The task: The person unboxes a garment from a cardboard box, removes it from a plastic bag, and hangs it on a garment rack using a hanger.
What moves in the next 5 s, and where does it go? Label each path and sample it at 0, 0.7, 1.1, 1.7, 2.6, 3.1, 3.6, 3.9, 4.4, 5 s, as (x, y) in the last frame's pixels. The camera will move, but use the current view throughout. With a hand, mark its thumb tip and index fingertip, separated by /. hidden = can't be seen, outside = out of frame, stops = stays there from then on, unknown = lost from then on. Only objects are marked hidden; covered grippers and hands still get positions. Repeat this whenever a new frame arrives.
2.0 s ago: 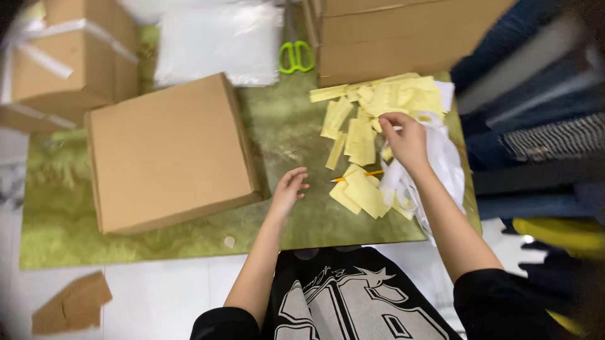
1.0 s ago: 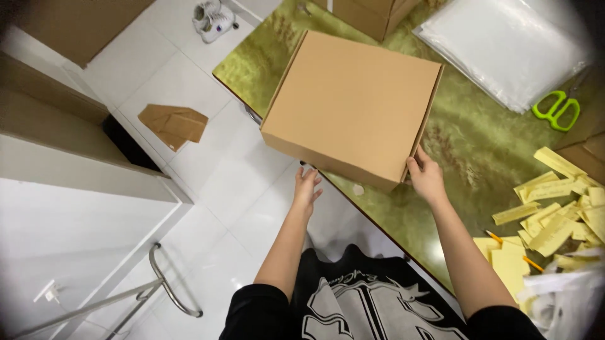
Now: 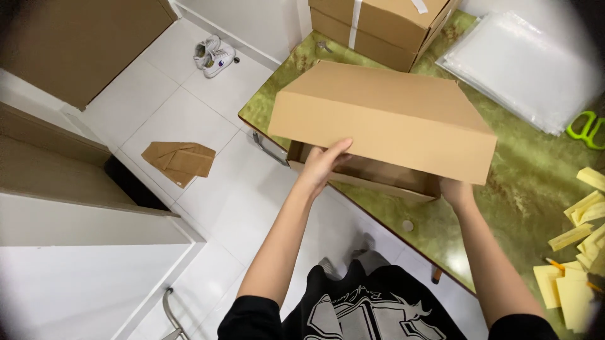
flat brown cardboard box with hinged lid: (380, 132) (393, 90) (383, 95) (384, 106) stops
clear plastic zip bag: hidden (382, 118) (382, 118) (376, 118) (383, 92) (376, 82) (369, 116) (357, 146) (353, 163) (350, 166)
left hand: (353, 142)/(346, 132) (411, 23)/(393, 11) (341, 125)/(321, 107) (316, 137)/(321, 124) (311, 94)/(309, 91) (312, 72)/(312, 69) (312, 72)/(299, 66) (300, 119)/(289, 108) (310, 146)/(306, 127) (313, 176)/(331, 155)
right hand: (434, 169)/(441, 155) (446, 140)/(458, 114) (418, 146)/(434, 141) (422, 160)/(424, 155) (446, 98)/(447, 97) (442, 103)/(466, 80) (462, 101)/(460, 90) (458, 148)/(449, 143) (401, 220)/(416, 210) (438, 205)/(436, 203)

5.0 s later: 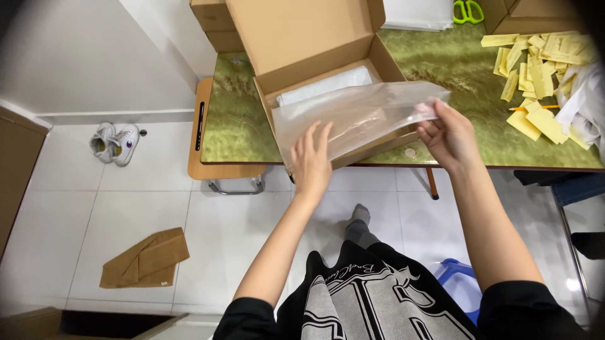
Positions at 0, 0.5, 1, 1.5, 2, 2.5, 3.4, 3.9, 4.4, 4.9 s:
clear plastic zip bag: (354, 118) (354, 147) (355, 150) (353, 151) (340, 152) (340, 149) (346, 154) stops
left hand: (321, 156)/(329, 124) (302, 199)/(298, 189) (323, 220)/(327, 233) (324, 221)/(329, 233) (280, 213)/(282, 224) (283, 212)/(285, 223) (291, 214)/(291, 226) (290, 214)/(290, 226) (287, 211)/(290, 222) (315, 200)/(308, 194)
right hand: (436, 104)/(433, 105) (420, 167)/(393, 165) (323, 226)/(324, 226) (329, 221)/(336, 242) (420, 187)/(418, 204) (413, 183)/(403, 197) (358, 211)/(352, 210) (352, 222)/(343, 219) (408, 209)/(427, 188) (434, 191)/(433, 177)

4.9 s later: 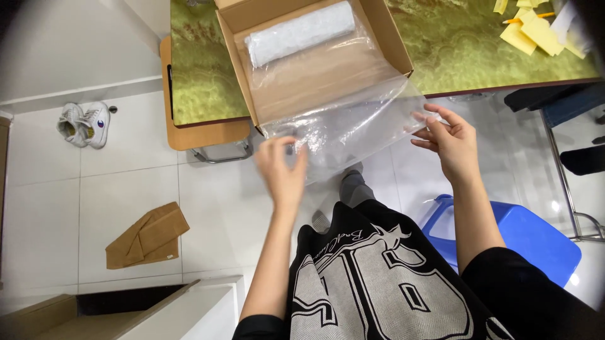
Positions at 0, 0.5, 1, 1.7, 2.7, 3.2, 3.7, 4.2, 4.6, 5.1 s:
clear plastic zip bag: (326, 94) (326, 99) (329, 101) (336, 86) (335, 101) (354, 84) (358, 53) (290, 66) (263, 64) (278, 54)
light gray t-shirt: (301, 34) (301, 34) (301, 34) (301, 34) (314, 36) (302, 15) outside (325, 38) (407, 28) (456, 18)
left hand: (303, 146)/(295, 140) (398, 133)/(402, 123) (371, 138)/(373, 135) (321, 104)/(303, 115) outside/(251, 6) (227, 22)/(227, 32) (217, 20)/(226, 31) (144, 64)/(151, 56) (142, 94)/(146, 89) (182, 90)/(176, 95)
right hand: (429, 120)/(428, 105) (424, 115)/(423, 104) (426, 114)/(424, 105) (363, 114)/(361, 110) (303, 29)/(315, 50) (285, 4)/(302, 20) outside (333, 28)/(325, 33) (402, 21)/(396, 23) (453, 19)/(473, 9)

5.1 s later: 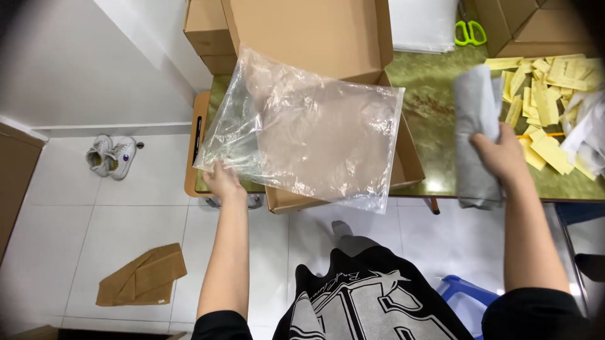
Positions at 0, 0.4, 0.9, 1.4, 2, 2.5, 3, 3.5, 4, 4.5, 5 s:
light gray t-shirt: (477, 137) (327, 198) (219, 294) (178, 305) (169, 316) (169, 315) (178, 315) (195, 311) (229, 306) (248, 318) (240, 326)
left hand: (217, 161)/(211, 163) (309, 184)/(297, 172) (188, 268)/(200, 257) (194, 280)/(192, 277) (176, 282)/(184, 278) (168, 295)/(189, 281) (173, 294)/(196, 273) (185, 284)/(198, 273) (219, 270)/(213, 259) (213, 287)/(214, 267) (236, 281)/(224, 273)
right hand: (474, 137)/(492, 127) (329, 194)/(340, 143) (248, 261)/(247, 242) (237, 289)/(218, 267) (242, 283)/(219, 272) (243, 289)/(220, 276) (236, 307)/(230, 277) (230, 284)/(224, 280) (245, 290)/(236, 303) (230, 261)/(234, 253) (229, 275)/(226, 260)

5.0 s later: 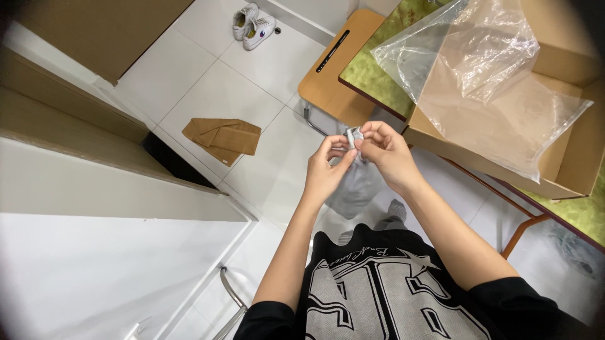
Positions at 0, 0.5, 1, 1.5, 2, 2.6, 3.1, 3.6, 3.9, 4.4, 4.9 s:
light gray t-shirt: (354, 178) (376, 159) (498, 217) outside outside hidden hidden hidden hidden outside outside
left hand: (355, 152)/(348, 141) (313, 133)/(313, 129) (446, 161)/(431, 165) outside outside unknown
right hand: (354, 143)/(359, 130) (441, 147)/(447, 134) outside outside outside unknown

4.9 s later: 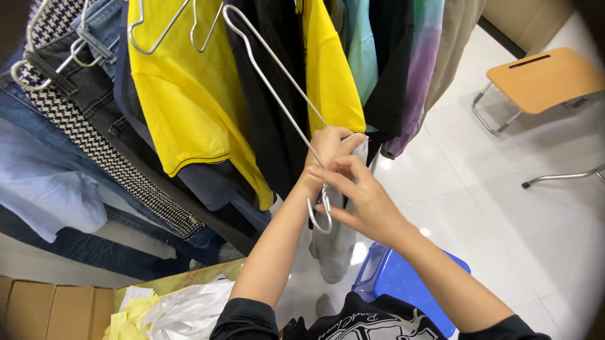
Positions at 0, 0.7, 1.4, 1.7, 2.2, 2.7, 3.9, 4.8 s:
light gray t-shirt: (336, 231) (349, 190) (341, 194) (334, 189) (355, 195) (383, 193) (345, 203) (431, 195)
silver wire hanger: (298, 127) (464, 140) (350, 137) (371, 139) (396, 146) (381, 147) (336, 159) (429, 74)
left hand: (363, 139)/(360, 142) (346, 134)/(348, 134) (310, 131)/(314, 128) (279, 143)/(283, 142) (294, 166)/(293, 165) (323, 168)/(313, 165) (266, 164)/(265, 163) (321, 84)/(308, 66)
right hand: (316, 206)/(311, 172) (512, 92)/(498, 121) (388, 126)/(380, 148) (411, 124)/(402, 137) (406, 121)/(409, 143) (369, 123)/(375, 139) (444, 178)/(421, 190) (577, 235)/(517, 176)

